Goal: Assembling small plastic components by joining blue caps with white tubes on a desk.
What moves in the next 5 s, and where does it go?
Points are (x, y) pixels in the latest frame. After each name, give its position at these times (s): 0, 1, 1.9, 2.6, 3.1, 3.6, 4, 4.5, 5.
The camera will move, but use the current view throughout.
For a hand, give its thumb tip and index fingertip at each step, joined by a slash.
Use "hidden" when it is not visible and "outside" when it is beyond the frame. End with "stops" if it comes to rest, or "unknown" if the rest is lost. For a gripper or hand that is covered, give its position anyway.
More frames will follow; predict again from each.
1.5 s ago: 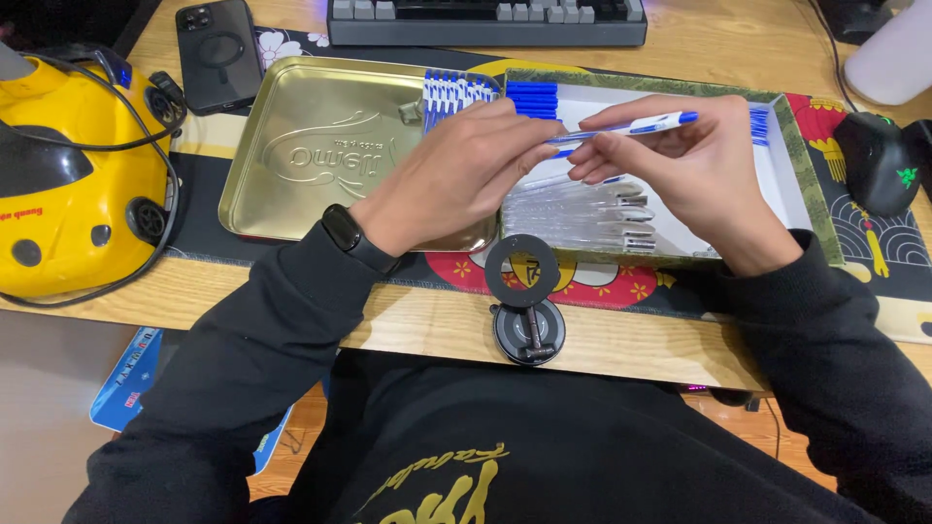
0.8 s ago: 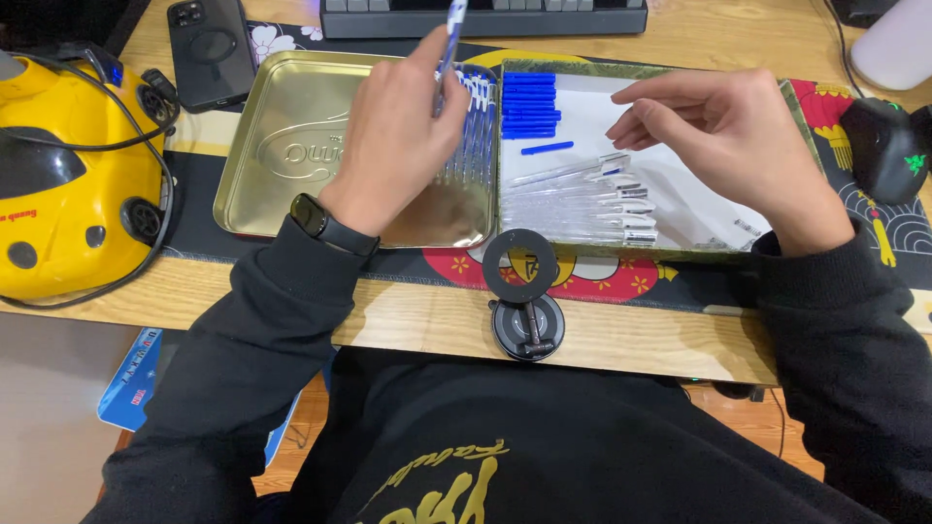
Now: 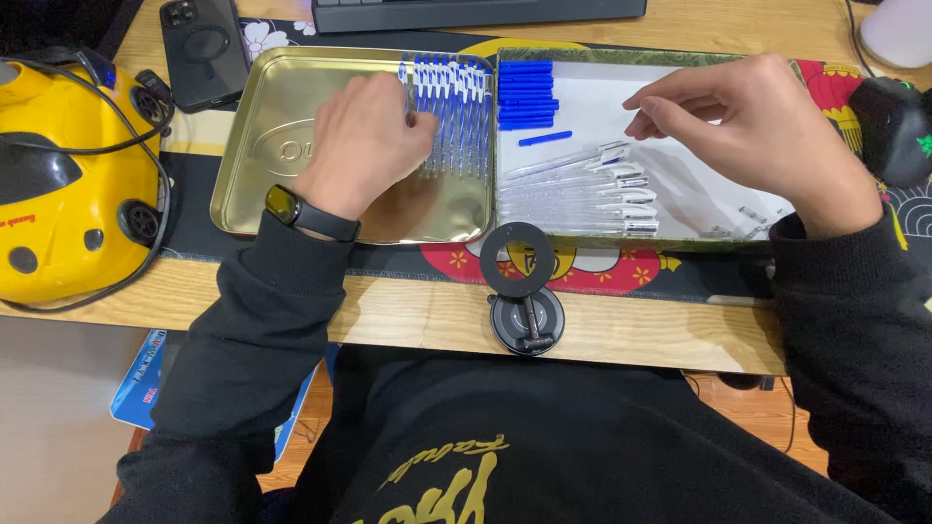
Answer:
clear pen barrel with white clip: (565, 162) (565, 162) (557, 158) (560, 151) (563, 147) (563, 144) (559, 147) (571, 114) (581, 118)
left hand: (408, 119)/(386, 135) (433, 99)/(392, 124) (432, 95)/(392, 125) (426, 84)/(407, 110) (429, 83)/(415, 107) (433, 80)/(444, 72) (444, 81)/(457, 61) (480, 78)/(499, 69) (537, 151)/(550, 127)
right hand: (658, 106)/(632, 119) (630, 125)/(615, 136) (621, 136)/(607, 141) (621, 130)/(616, 120) (629, 116)/(623, 95) (626, 108)/(623, 90) (601, 118)/(602, 115) (634, 98)/(641, 79) (616, 106)/(619, 103)

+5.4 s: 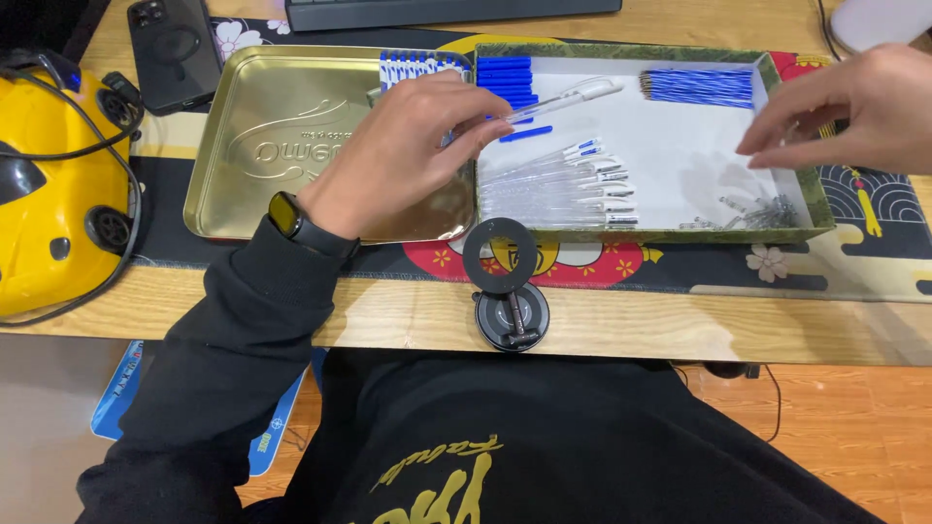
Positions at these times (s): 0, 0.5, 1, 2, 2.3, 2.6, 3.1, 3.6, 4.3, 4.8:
clear pen barrel with white clip: (553, 105) (548, 107) (547, 106) (536, 121) (534, 128) (547, 106) (551, 129) (548, 119) (551, 102) (550, 109)
thin blue ink refill: hidden hidden hidden hidden hidden hidden hidden (685, 105) (696, 115) (692, 127)
left hand: (510, 134)/(512, 124) (510, 137)/(508, 129) (508, 138)/(505, 129) (498, 142)/(500, 137) (501, 142)/(497, 138) (502, 129)/(486, 142) (512, 149)/(509, 140) (505, 139)/(500, 136) (507, 138)/(500, 125) (503, 140)/(502, 127)
right hand: (763, 167)/(744, 155) (729, 194)/(729, 189) (600, 126)/(596, 131) (620, 105)/(610, 110) (612, 110)/(601, 109) (631, 88)/(618, 85) (607, 154)/(598, 111) (673, 124)/(668, 117) (674, 122)/(676, 122) (685, 132)/(680, 127)

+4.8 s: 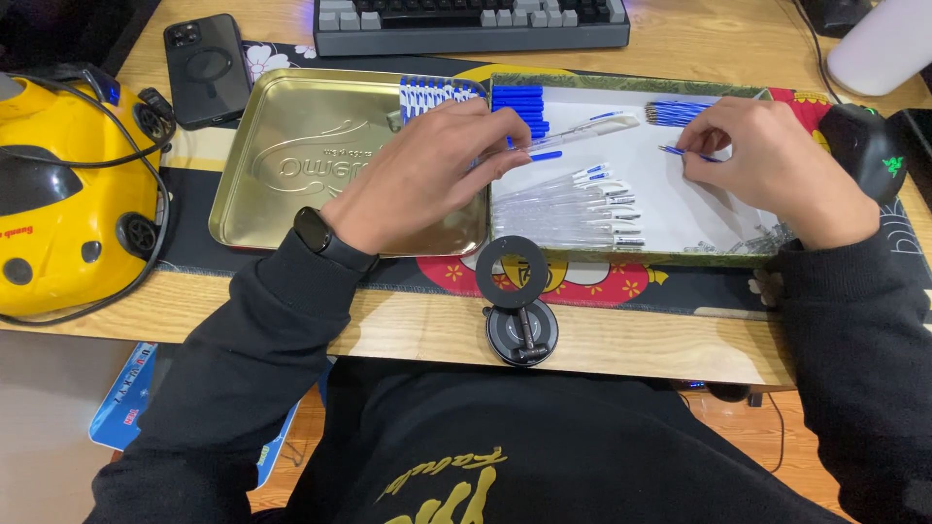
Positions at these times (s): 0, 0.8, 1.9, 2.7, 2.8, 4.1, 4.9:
clear pen barrel with white clip: (568, 135) (568, 137) (568, 132) (560, 140) (563, 137) (561, 147) (560, 152)
thin blue ink refill: hidden (692, 103) (750, 95) (740, 107) (743, 105) (556, 147) (552, 154)
right hand: (691, 160)/(687, 155) (706, 117)/(683, 71) (674, 105)/(657, 97) (662, 121)/(648, 122) (668, 120)/(652, 118) (529, 163)/(525, 157) (540, 161)/(542, 157)

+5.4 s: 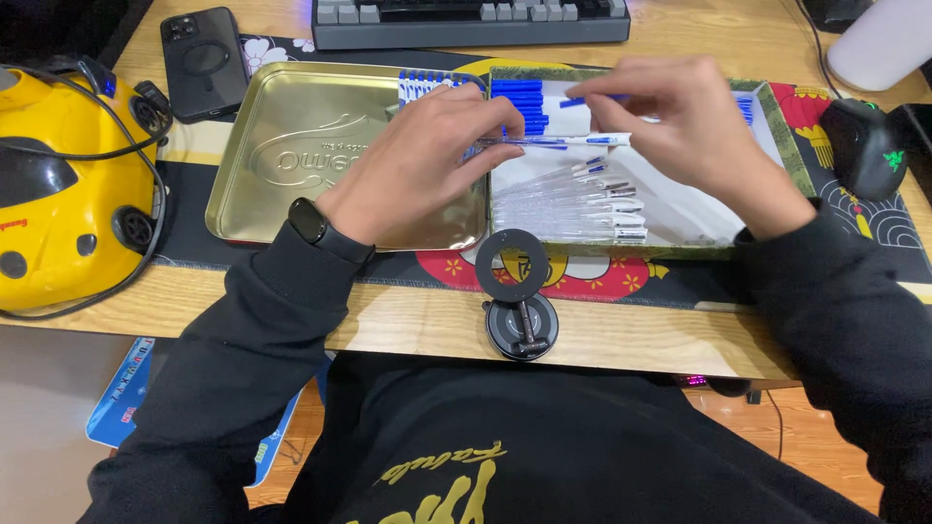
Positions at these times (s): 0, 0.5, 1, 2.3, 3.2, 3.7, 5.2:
clear pen barrel with white clip: (556, 140) (547, 131) (531, 145) (535, 144) (534, 145) (548, 158) (393, 104)
thin blue ink refill: (545, 140) (538, 131) (525, 145) hidden hidden hidden hidden
blue plastic pen cap: (585, 100) (629, 121) (602, 139) (608, 143) (614, 144) (589, 165) hidden
left hand: (520, 151)/(511, 142) (510, 140)/(508, 130) (542, 162)/(541, 144) (522, 153)/(571, 126) (539, 159)/(565, 135) (540, 166)/(568, 148) (386, 108)/(369, 116)
right hand: (590, 101)/(568, 97) (615, 124)/(600, 123) (570, 163)/(568, 137) (578, 153)/(581, 140) (648, 145)/(583, 139) (589, 164)/(584, 163) (637, 120)/(621, 145)

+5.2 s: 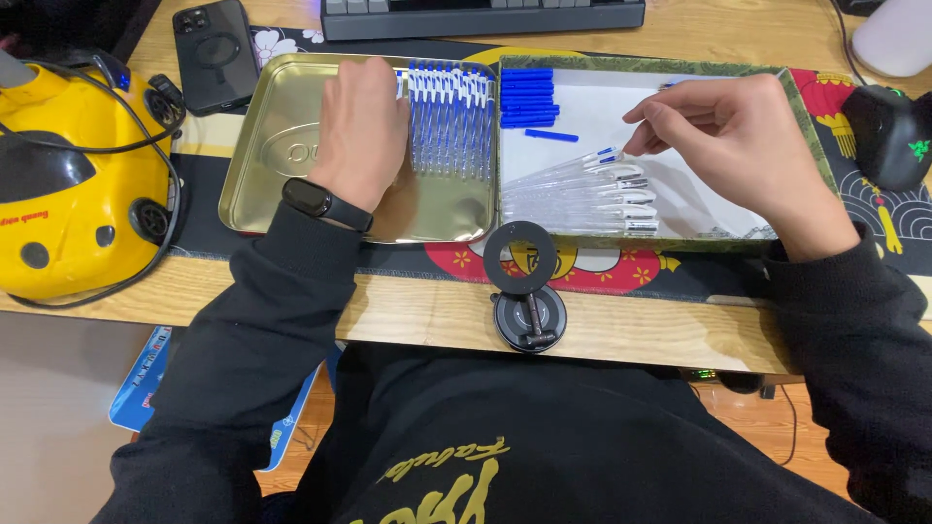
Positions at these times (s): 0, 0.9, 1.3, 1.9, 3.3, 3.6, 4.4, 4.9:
clear pen barrel with white clip: (561, 167) (561, 167) (565, 161) (565, 158) (567, 155) (570, 153) (585, 126) (581, 128)
left hand: (395, 101)/(378, 108) (415, 84)/(391, 123) (416, 77)/(395, 120) (476, 91)/(465, 120) (519, 153)/(510, 164) (524, 159)/(511, 169) (527, 142)/(527, 144) (527, 146)/(531, 139)
right hand: (650, 110)/(632, 136) (646, 136)/(632, 162) (650, 137)/(631, 150) (630, 150)/(614, 151) (632, 131)/(619, 143) (622, 141)/(620, 136) (718, 74)/(708, 78) (732, 209)/(725, 201)

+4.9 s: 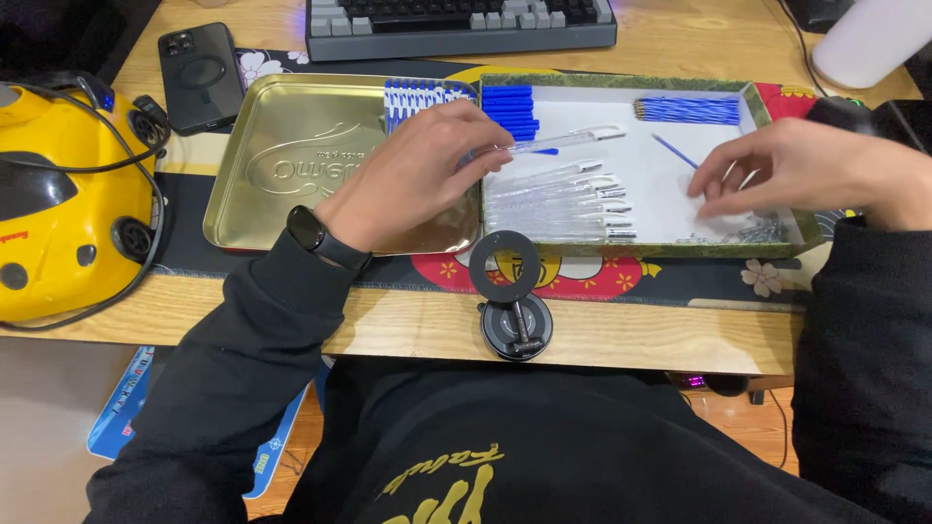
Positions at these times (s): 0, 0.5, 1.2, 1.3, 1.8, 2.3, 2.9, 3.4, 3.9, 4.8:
clear pen barrel with white clip: (558, 140) (556, 146) (558, 152) (558, 154) (576, 133) (563, 134) (566, 145) (562, 144) (564, 150) (562, 156)
small metal spring: hidden (685, 233) (659, 142) (636, 152) hidden hidden hidden hidden hidden hidden
left hand: (507, 158)/(511, 152) (506, 162)/(510, 158) (509, 164)/(510, 162) (511, 167)/(512, 160) (510, 155)/(515, 146) (503, 154)/(508, 148) (510, 163)/(506, 156) (506, 166)/(499, 160) stops
right hand: (706, 215)/(700, 207) (696, 236)/(696, 238) (659, 157)/(652, 161) (642, 150)/(639, 157) (656, 107)/(640, 110) (641, 125)/(618, 117) (626, 153)/(597, 127) (652, 115)/(640, 115) (660, 164)/(656, 160) (670, 175)/(678, 173)

